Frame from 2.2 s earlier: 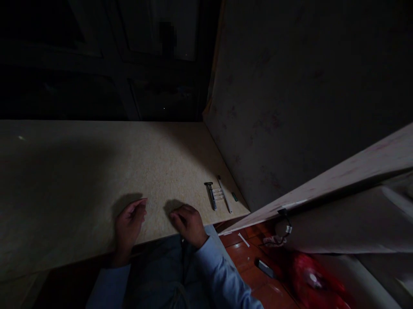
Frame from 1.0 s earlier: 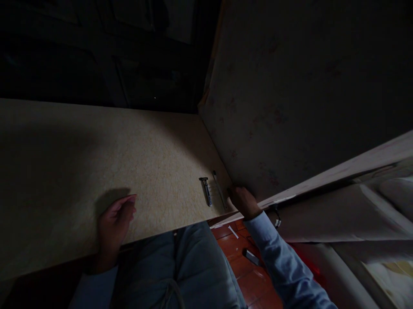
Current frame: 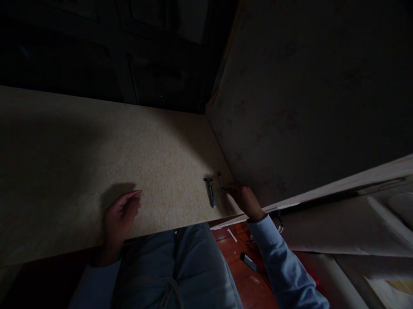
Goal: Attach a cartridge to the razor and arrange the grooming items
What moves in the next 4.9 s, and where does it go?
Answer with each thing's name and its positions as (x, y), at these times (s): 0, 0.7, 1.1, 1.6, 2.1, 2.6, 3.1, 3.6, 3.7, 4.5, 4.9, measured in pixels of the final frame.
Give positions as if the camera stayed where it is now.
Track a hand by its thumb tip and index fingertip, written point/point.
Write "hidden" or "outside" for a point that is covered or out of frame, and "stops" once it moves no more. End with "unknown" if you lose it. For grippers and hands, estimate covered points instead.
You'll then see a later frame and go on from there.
black and silver razor handle: (212, 194) (212, 194) (212, 194) (212, 194) (212, 194) (212, 194) (210, 190) (208, 191) (205, 191) (128, 195) (109, 194)
white toothbrush with dark bristles: (223, 190) (223, 190) (223, 190) (223, 190) (223, 190) (223, 190) (223, 185) (222, 186) (219, 186) (134, 193) (116, 193)
clear plastic cartridge case: (218, 191) (218, 191) (218, 191) (218, 191) (218, 191) (218, 191) (216, 188) (215, 189) (211, 189) (135, 193) (120, 195)
razor cartridge with teal strip: (225, 189) (220, 185) (218, 189) (218, 191) (218, 192) (217, 191) (216, 190) (214, 190) (210, 191) (137, 194) (124, 195)
black razor cartridge: (208, 179) (208, 179) (208, 179) (208, 179) (208, 179) (208, 179) (208, 179) (207, 180) (204, 181) (129, 181) (117, 180)
left hand: (140, 197)/(140, 193) (140, 195)/(140, 193) (140, 195)/(140, 193) (140, 196)/(140, 193) (140, 195)/(140, 194) (164, 197)/(168, 194) (214, 197)/(216, 192) (212, 199)/(214, 195) (209, 200)/(210, 196) (131, 201)/(136, 196) (114, 200)/(120, 192)
right hand: (231, 191)/(222, 188) (222, 189)/(216, 193) (222, 189)/(216, 191) (223, 195)/(213, 195) (221, 196)/(212, 196) (226, 194)/(220, 188) (223, 194)/(216, 190) (223, 194)/(214, 193) (218, 194)/(211, 196) (141, 196)/(138, 198) (133, 195)/(128, 197)

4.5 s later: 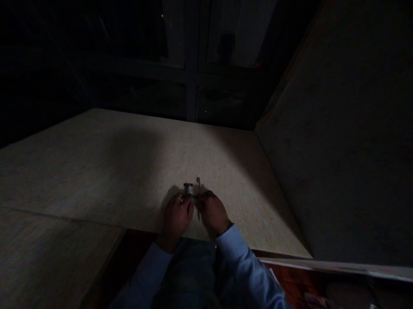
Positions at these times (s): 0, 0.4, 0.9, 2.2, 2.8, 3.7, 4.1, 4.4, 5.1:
black and silver razor handle: (187, 197) (176, 193) (171, 193) stops
white toothbrush with dark bristles: (199, 197) (189, 195) stops
clear plastic cartridge case: (194, 197) (184, 195) stops
razor cartridge with teal strip: (194, 197) (184, 196) stops
black razor cartridge: (188, 185) (181, 182) (176, 181) stops
left hand: (190, 202)/(192, 199) (179, 199)/(181, 193) (180, 199)/(178, 190) (184, 201)/(186, 194) (183, 202)/(183, 189) (182, 202)/(185, 195) (182, 202)/(185, 194) (181, 202)/(184, 194) (182, 203)/(185, 197)
right hand: (198, 201)/(194, 201) (192, 198)/(187, 198) (193, 201)/(190, 191) (190, 200)/(186, 198) (185, 203)/(183, 195) (185, 200)/(182, 194) (189, 198)/(184, 192) (193, 196)/(188, 190) (194, 198)/(188, 195)

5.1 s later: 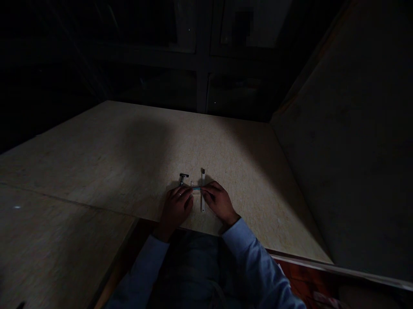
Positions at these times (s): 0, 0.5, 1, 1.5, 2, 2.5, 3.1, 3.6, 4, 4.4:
white toothbrush with dark bristles: (201, 189) (202, 189) (204, 186) (214, 185) (212, 186) stops
left hand: (192, 196)/(195, 190) (188, 194)/(195, 188) (178, 192)/(185, 179) (185, 193)/(189, 185) (187, 192)/(192, 185) (182, 190)/(185, 185) (181, 209)/(187, 206) (218, 217)/(227, 217) (219, 217)/(227, 217) (213, 215)/(221, 215)
right hand: (203, 192)/(198, 189) (206, 189)/(200, 187) (205, 196)/(202, 198) (213, 197)/(212, 190) (210, 197)/(211, 192) (220, 192)/(214, 195) (251, 222)/(245, 227) (261, 222)/(255, 225) stops

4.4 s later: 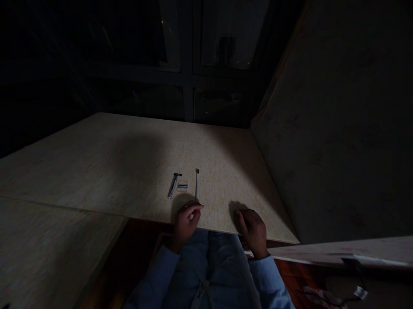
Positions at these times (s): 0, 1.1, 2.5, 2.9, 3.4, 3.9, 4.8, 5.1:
black and silver razor handle: (173, 185) (195, 197) (213, 204) (212, 204) (212, 203) (211, 200) (221, 189) (221, 187)
black razor cartridge: (177, 174) (192, 177) (220, 194) (220, 194) (221, 195) (228, 194) (238, 200) (237, 200)
left hand: (197, 209)/(204, 209) (197, 201)/(195, 190) (213, 196)/(217, 210) (214, 196)/(213, 210) (212, 197)/(213, 211) (212, 191)/(212, 207) (220, 192)/(221, 195) (217, 191)/(221, 192)
right hand: (238, 213)/(236, 217) (238, 213)/(235, 216) (220, 199)/(219, 190) (219, 198)/(219, 193) (220, 199)/(219, 192) (226, 201)/(226, 192) (236, 205)/(237, 200) (235, 205)/(236, 198)

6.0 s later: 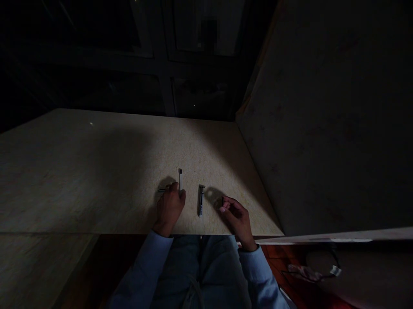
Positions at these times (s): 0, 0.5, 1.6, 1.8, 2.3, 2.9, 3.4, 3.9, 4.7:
white toothbrush with dark bristles: (179, 186) (179, 188) (187, 183) (188, 186) (197, 187) (200, 190) (201, 190) (196, 188) (187, 185)
black razor cartridge: (222, 203) (222, 202) (210, 185) (208, 175) (209, 178) (208, 180) (207, 179) (207, 179) (200, 183)
left hand: (182, 191)/(180, 187) (178, 195)/(181, 190) (187, 193)/(192, 192) (186, 191)/(191, 199) (194, 192)/(198, 200) (196, 194)/(199, 204) (196, 196)/(199, 206) (194, 193)/(198, 203) (195, 192)/(196, 195)
right hand: (221, 208)/(221, 199) (220, 208)/(220, 199) (211, 189)/(208, 182) (210, 178)/(205, 173) (212, 181)/(206, 175) (210, 182)/(205, 175) (211, 184)/(203, 177) (212, 184)/(204, 177) (201, 188)/(202, 179)

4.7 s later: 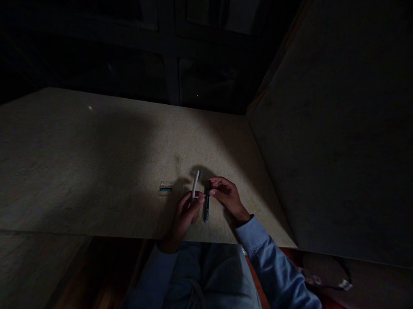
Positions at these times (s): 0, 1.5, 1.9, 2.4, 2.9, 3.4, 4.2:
white toothbrush with dark bristles: (194, 189) (188, 186) (190, 186) (200, 196) (205, 195) stops
black razor cartridge: (209, 186) (200, 200) (201, 201) (213, 193) (218, 188) stops
left hand: (203, 197)/(202, 198) (198, 192)/(196, 201) (199, 192)/(200, 201) (197, 196)/(201, 215) stops
right hand: (210, 192)/(210, 181) (203, 213)/(198, 193) (203, 214)/(198, 196) (215, 203)/(211, 188) (217, 197)/(216, 182) (217, 194)/(217, 180) (217, 198)/(216, 184)

